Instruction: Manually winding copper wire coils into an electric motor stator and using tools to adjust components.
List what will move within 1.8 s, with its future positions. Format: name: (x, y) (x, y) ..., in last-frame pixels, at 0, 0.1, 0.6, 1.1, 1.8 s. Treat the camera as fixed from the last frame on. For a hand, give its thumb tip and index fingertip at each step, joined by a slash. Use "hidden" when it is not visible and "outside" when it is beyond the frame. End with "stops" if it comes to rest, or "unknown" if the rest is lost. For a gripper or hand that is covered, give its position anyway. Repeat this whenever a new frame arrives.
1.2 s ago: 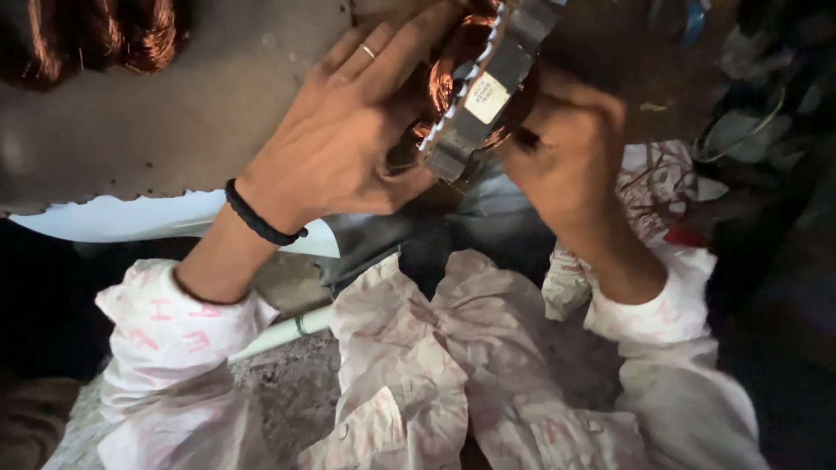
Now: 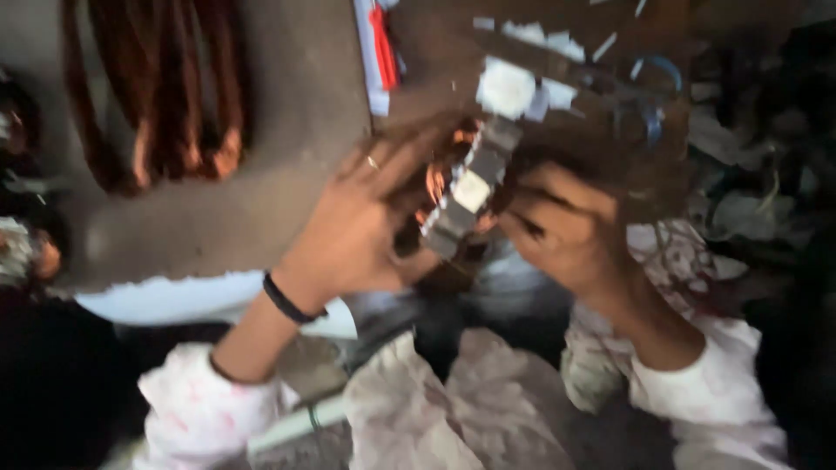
motor stator with copper windings: (468, 185) (466, 188) (458, 186) (467, 166) (475, 148)
left hand: (432, 253)/(438, 178) (433, 246)/(438, 178) (486, 264)/(417, 145) (450, 174)/(444, 129) (475, 140)/(462, 97)
right hand: (503, 209)/(505, 195) (493, 209)/(493, 197) (486, 205)/(483, 195) (482, 201)/(480, 196) (486, 217)/(474, 197)

